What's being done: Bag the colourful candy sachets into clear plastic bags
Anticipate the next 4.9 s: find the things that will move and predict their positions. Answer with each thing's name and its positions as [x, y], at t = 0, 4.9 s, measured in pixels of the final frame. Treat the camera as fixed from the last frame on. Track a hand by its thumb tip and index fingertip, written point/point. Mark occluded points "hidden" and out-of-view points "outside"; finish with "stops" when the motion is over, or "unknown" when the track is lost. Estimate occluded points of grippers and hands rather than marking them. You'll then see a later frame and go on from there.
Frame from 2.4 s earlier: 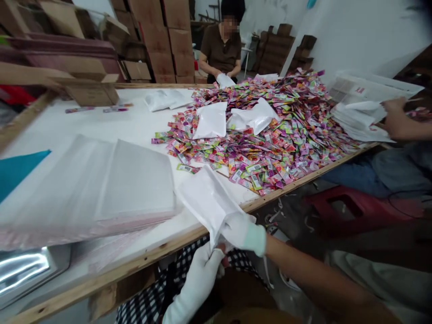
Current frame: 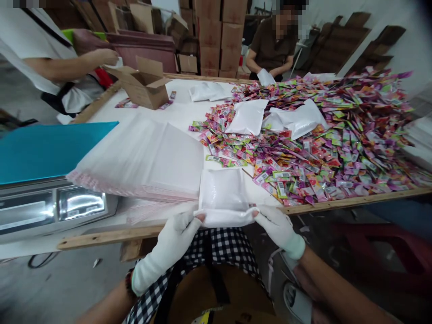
left hand: [201, 219]/[201, 227] [253, 135]/[254, 112]
right hand: [254, 213]/[252, 220] [286, 147]/[296, 128]

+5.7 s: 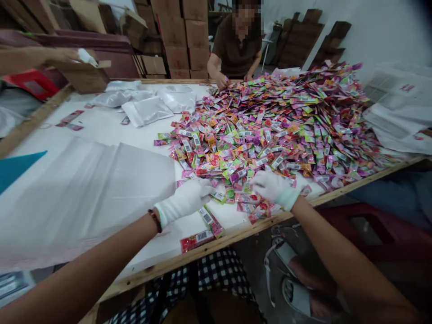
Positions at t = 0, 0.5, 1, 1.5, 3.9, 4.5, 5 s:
handful of colourful candy sachets: hidden hidden [247, 167] [249, 183] [223, 171] [221, 178] [224, 187]
left hand: [208, 194]/[212, 194] [208, 173]/[210, 168] [205, 183]/[212, 182] [230, 193]/[226, 195] [198, 200]/[190, 200] [207, 184]/[212, 179] [210, 180]/[214, 174]
right hand: [254, 185]/[252, 185] [253, 177]/[251, 176] [248, 174]/[245, 169] [257, 186]/[247, 179] [225, 177]/[230, 176] [226, 187]/[223, 177] [225, 197]/[228, 188]

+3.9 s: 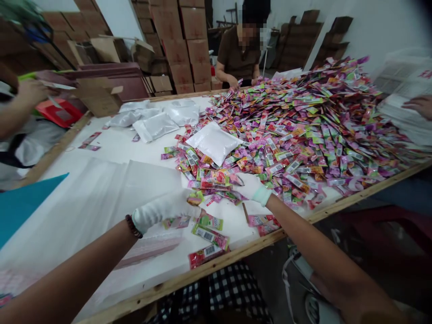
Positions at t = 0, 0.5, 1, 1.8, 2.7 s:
handful of colourful candy sachets: [228, 181] [227, 188] [230, 197] [253, 183] [250, 176]
left hand: [204, 213]/[197, 213] [213, 194]/[218, 189] [216, 190]/[220, 184] [225, 183]/[226, 181] [214, 206]/[216, 201]
right hand: [231, 187]/[236, 185] [233, 196]/[229, 186] [232, 207]/[235, 197] [259, 186]/[257, 183] [249, 183]/[253, 180]

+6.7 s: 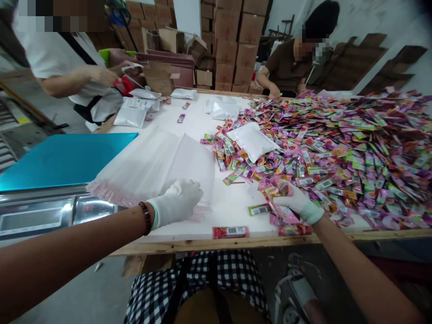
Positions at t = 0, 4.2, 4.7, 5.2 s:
white plastic bag with adhesive flap: [191, 171] [241, 180] [245, 174] [276, 148]
handful of colourful candy sachets: [279, 200] [267, 143] [271, 139] hidden
left hand: [190, 199]/[194, 200] [251, 135]/[256, 136] [259, 132]/[256, 141] [255, 119]/[242, 127]
right hand: [272, 199]/[274, 189] [287, 129]/[281, 155] [283, 142]/[293, 151] [316, 138]/[326, 150]

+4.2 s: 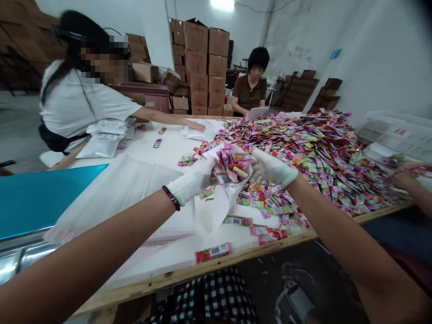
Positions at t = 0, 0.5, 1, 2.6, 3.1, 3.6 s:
white plastic bag with adhesive flap: [216, 200] [218, 194] [238, 169] [233, 248] [231, 237] hidden
left hand: [220, 159]/[223, 160] [225, 156]/[224, 164] [219, 148]/[210, 154] [220, 266]/[217, 288] unknown
right hand: [247, 152]/[247, 173] [245, 163]/[254, 169] [263, 159]/[272, 168] [212, 227]/[214, 203] [210, 295]/[208, 288] [308, 270]/[303, 258]

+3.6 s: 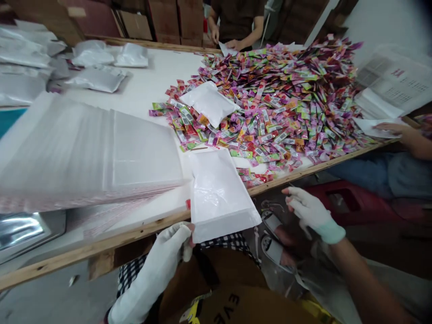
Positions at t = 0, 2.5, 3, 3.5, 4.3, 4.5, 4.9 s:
right hand: [286, 203]/[282, 195] [256, 131]/[258, 110] [248, 158]/[249, 145] [245, 155]/[239, 153] [235, 160]/[228, 157] [225, 185]/[218, 180] [229, 148]/[227, 146]

